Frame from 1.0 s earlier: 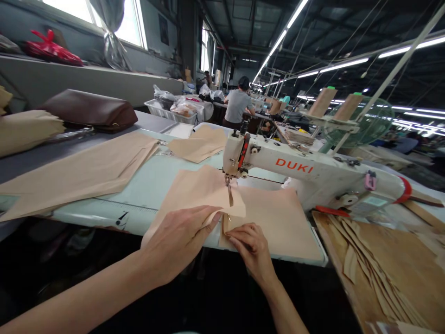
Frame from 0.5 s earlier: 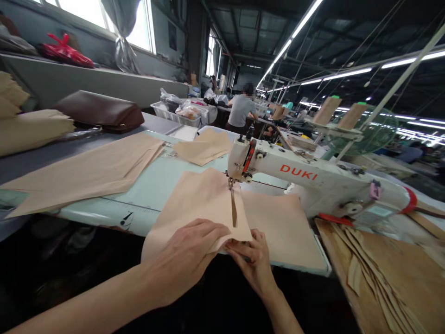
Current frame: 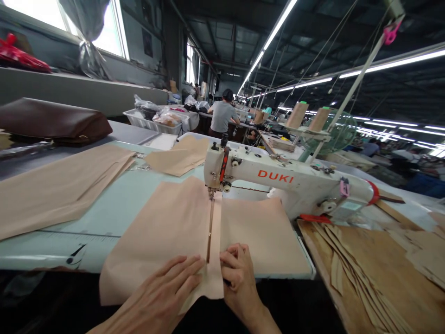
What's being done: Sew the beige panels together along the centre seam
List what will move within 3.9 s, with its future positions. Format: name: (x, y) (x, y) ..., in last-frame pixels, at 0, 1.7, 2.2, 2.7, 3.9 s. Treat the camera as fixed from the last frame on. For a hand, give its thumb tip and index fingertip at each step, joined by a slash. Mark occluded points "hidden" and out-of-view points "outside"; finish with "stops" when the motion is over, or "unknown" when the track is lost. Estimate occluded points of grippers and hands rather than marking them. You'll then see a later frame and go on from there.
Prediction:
beige fabric panels with zipper: (205, 232) (203, 210) (200, 205) (200, 200) (195, 185)
right hand: (218, 267)/(218, 283) (215, 218)/(205, 208) (216, 204)/(214, 202) unknown

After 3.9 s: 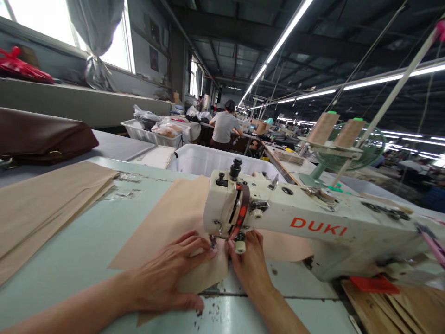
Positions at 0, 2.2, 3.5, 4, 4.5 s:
beige fabric panels with zipper: (191, 227) (261, 283) (262, 263) (258, 260) (258, 264)
left hand: (201, 314)/(221, 254) (202, 289)/(214, 295) (206, 253)/(217, 250) (204, 255)/(212, 252) (200, 293)/(211, 268)
right hand: (235, 242)/(230, 244) outside (235, 245)/(221, 248) unknown

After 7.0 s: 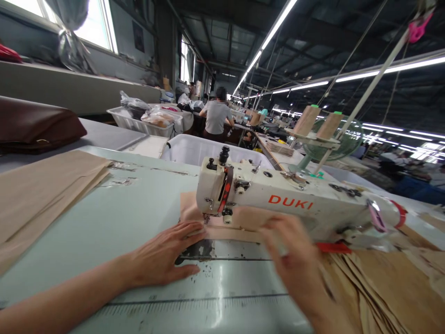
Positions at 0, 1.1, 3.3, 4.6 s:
beige fabric panels with zipper: (240, 225) (238, 217) (240, 305) (243, 306)
left hand: (197, 266)/(212, 232) (196, 265)/(210, 226) outside outside
right hand: (257, 235)/(256, 226) (218, 236)/(209, 222) (229, 290)/(212, 299) outside

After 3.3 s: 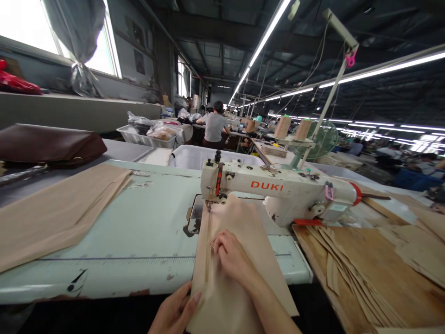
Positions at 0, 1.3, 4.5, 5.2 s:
beige fabric panels with zipper: (233, 255) (234, 252) (232, 223) (230, 236)
left hand: (202, 292)/(210, 290) (192, 276)/(205, 293) (200, 240)/(211, 235) (195, 268)/(208, 238)
right hand: (226, 248)/(214, 254) (211, 290)/(202, 288) (207, 243)/(206, 241) (214, 213)/(213, 214)

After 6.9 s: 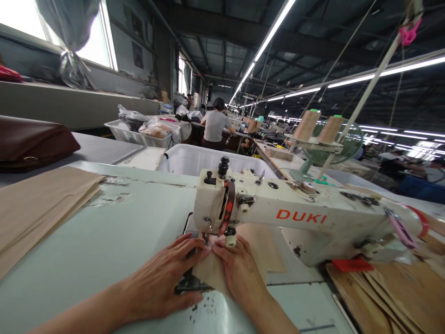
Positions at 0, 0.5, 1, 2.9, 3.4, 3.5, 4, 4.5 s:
beige fabric panels with zipper: (240, 250) (237, 249) (237, 245) hidden hidden hidden (228, 294) (233, 287)
right hand: (221, 254)/(207, 246) (224, 255)/(210, 242) (224, 253)/(215, 241) unknown

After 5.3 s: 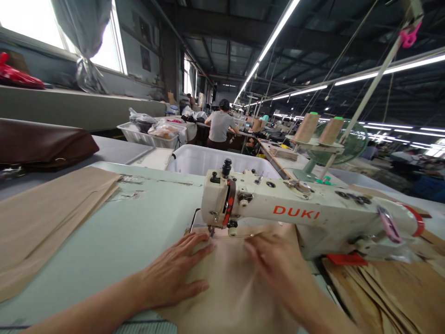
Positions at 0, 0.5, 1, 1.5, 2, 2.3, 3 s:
beige fabric panels with zipper: (233, 278) (241, 274) (242, 283) (239, 285) (242, 270) stops
left hand: (205, 287)/(217, 247) (203, 288)/(215, 246) (203, 289)/(216, 247) (203, 288)/(217, 247) (202, 283)/(217, 244) (203, 279)/(216, 240) (203, 277)/(216, 240)

